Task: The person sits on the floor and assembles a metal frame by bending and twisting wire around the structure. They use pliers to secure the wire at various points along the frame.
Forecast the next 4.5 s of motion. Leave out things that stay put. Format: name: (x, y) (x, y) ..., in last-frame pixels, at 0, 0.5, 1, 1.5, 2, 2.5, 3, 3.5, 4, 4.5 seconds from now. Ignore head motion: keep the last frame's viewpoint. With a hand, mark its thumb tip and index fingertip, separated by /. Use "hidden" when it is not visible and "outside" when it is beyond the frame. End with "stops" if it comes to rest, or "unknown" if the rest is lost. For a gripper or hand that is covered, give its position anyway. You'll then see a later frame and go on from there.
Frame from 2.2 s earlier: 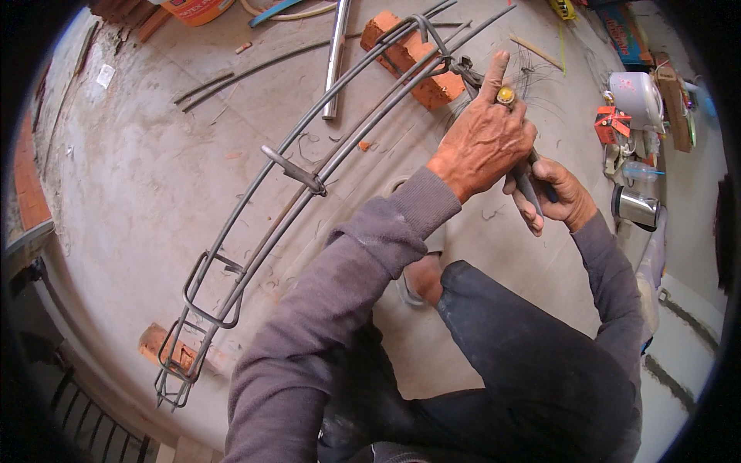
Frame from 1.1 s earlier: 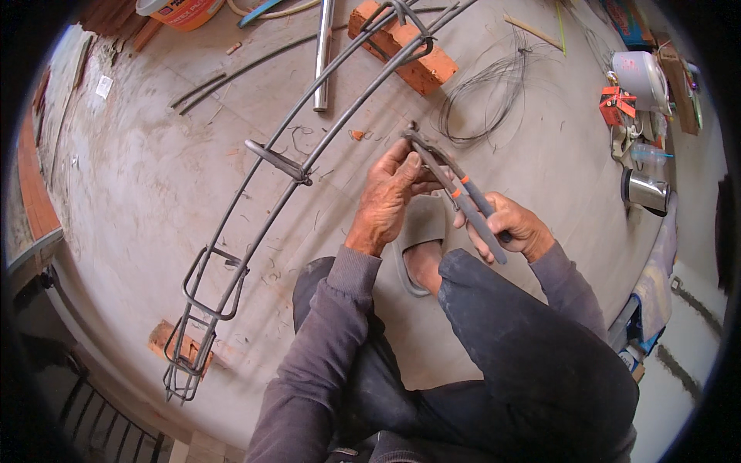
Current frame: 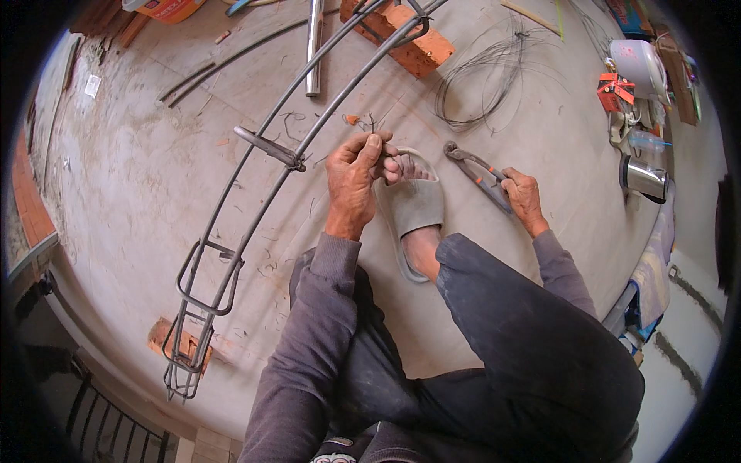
pincer pliers with orange-banded handles: (480, 174) (511, 169) stops
short piece of tie wire: (373, 127) (391, 137) (402, 145) (411, 148) (417, 132) (389, 143) (390, 141) (456, 4) outside outside
left hand: (377, 136)/(388, 135) (397, 143)/(408, 148) (410, 148)/(423, 152) (427, 154)/(434, 148) (242, 184)/(236, 158) (246, 175)/(236, 178) (236, 178)/(230, 190) (236, 168)/(237, 186) (228, 168)/(230, 189) (228, 168)/(230, 190)
right hand: (506, 181)/(503, 177) (437, 172)/(435, 166) (480, 158)/(474, 155) (440, 163)/(436, 132) (431, 165)/(412, 156) (412, 175)/(394, 172) (415, 176)/(396, 171) (458, 15)/(453, 6) outside outside

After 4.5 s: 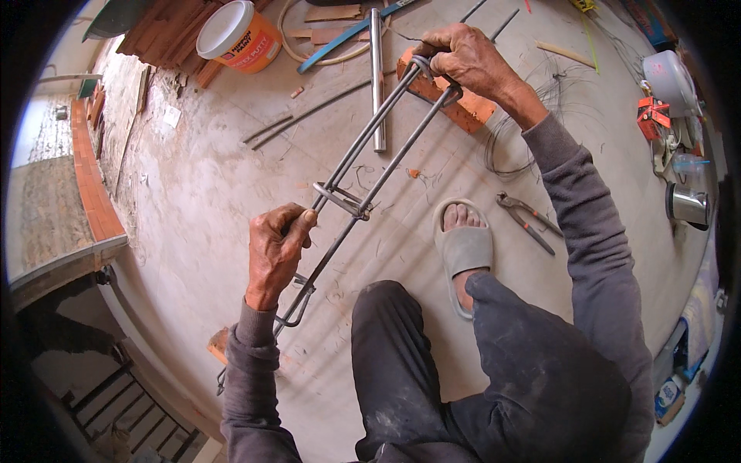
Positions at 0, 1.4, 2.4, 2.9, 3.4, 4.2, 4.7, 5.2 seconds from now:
short piece of tie wire: (410, 38) hidden (408, 36) (429, 23) (433, 21) (456, 65) (432, 67) (405, 75)
left hand: (311, 211)/(311, 228) (323, 186)/(315, 186) (316, 186)/(317, 181) (317, 181)/(319, 182) (390, 83)/(386, 89) (407, 72)/(410, 73) (401, 67)/(405, 81) (400, 64)/(403, 79)
right hand: (429, 62)/(424, 59) (415, 69)/(433, 61) (419, 64)/(418, 63) (431, 53)/(417, 40) (435, 44)/(418, 38) (473, 63)/(472, 54) (443, 71)/(453, 75) (420, 65)/(430, 69)

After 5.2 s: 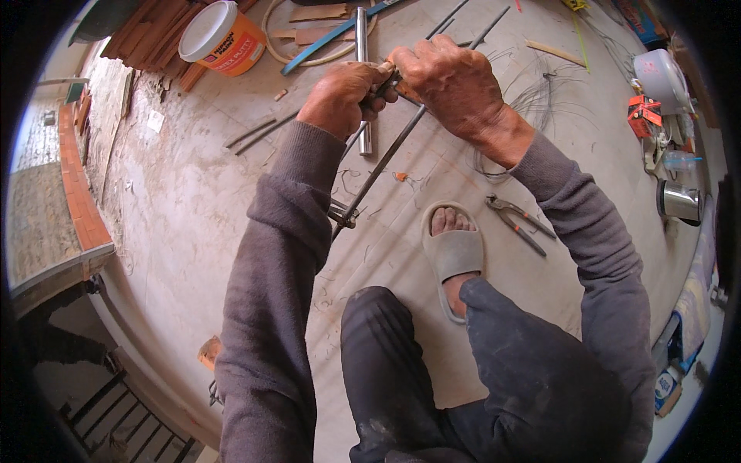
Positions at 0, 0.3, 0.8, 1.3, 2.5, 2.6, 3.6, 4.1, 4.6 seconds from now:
left hand: (388, 64)/(392, 80) (390, 62)/(395, 73) (397, 51)/(397, 60) (400, 50)/(401, 58) (397, 49)/(394, 58) (397, 49)/(394, 59) (405, 59)/(403, 60) unknown
right hand: (409, 65)/(420, 69) (421, 69)/(429, 71) (413, 78)/(417, 80) (418, 65)/(421, 64) (406, 60)/(412, 50) (406, 61)/(412, 50) (416, 57)/(421, 39) unknown

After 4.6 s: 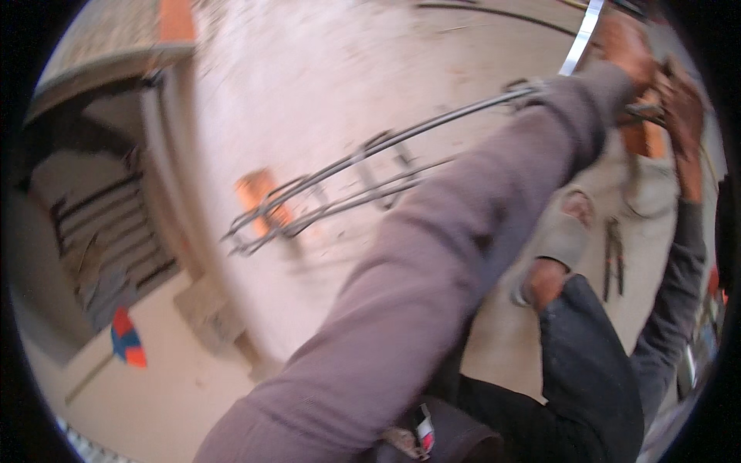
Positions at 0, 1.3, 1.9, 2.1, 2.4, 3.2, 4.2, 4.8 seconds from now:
long rebar frame with stirrups: (480, 122) (499, 116) (507, 115) (515, 113) (517, 113) (515, 114) stops
short piece of tie wire: hidden (636, 58) (637, 50) (635, 46) (632, 42) (642, 60) (642, 58) (640, 65)
left hand: (628, 57)/(611, 36) (623, 48)/(625, 45) (627, 49)/(628, 47) stops
right hand: (621, 50)/(636, 63) (656, 73)/(661, 71) (649, 45)/(655, 46) (641, 30)/(645, 32) (632, 21)/(635, 23) (648, 76)/(649, 78) (653, 64)/(656, 62) (650, 82)/(656, 85)

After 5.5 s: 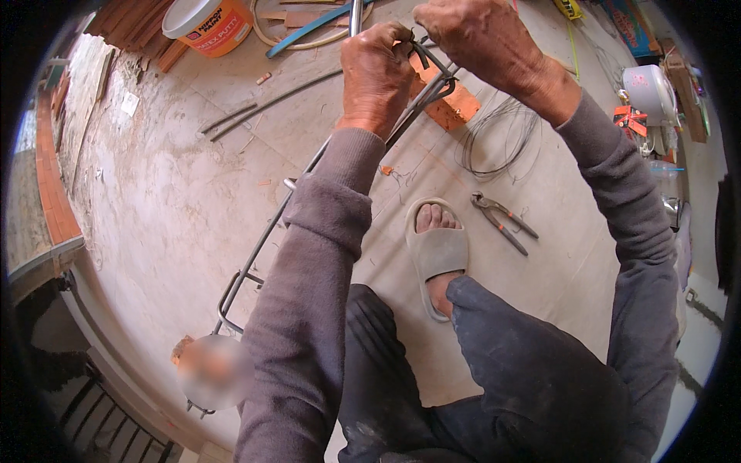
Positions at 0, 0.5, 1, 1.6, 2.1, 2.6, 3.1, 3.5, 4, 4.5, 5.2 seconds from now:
right hand: (434, 29)/(440, 26) (408, 25)/(420, 19) (424, 35)/(423, 26) (424, 26)/(424, 22) (426, 31)/(432, 30) (426, 37)/(424, 32) (387, 23)/(389, 19) (430, 18)/(442, 21) (435, 38)/(446, 39) (444, 37)/(453, 39) (510, 165)/(511, 152)

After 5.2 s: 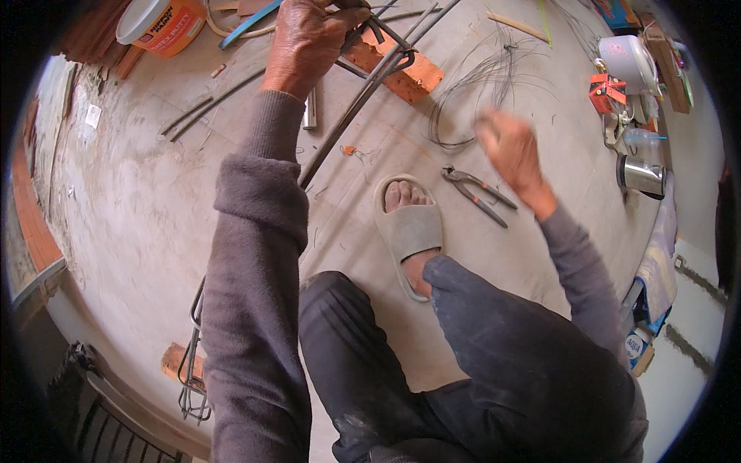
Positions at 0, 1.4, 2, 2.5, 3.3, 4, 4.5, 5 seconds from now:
pincer pliers with orange-banded handles: (476, 192) (525, 35) outside outside outside outside outside outside
long rebar frame with stirrups: (284, 185) (269, 186) (267, 188) (266, 190) (268, 187) (272, 186) (278, 185) (283, 182)
short piece of tie wire: hidden (381, 11) (365, 7) (375, 5) (357, 10) (355, 12) (358, 14) (367, 15)
left hand: (363, 9)/(360, 15) (384, 23)/(357, 17) (383, 14)/(362, 19) (385, 8)/(360, 25) (388, 20)/(356, 5) (387, 17)/(359, 12) (390, 21)/(365, 13) (392, 31)/(369, 21)
right hand: (477, 133)/(477, 120) (551, 85)/(537, 36) outside outside outside outside outside outside

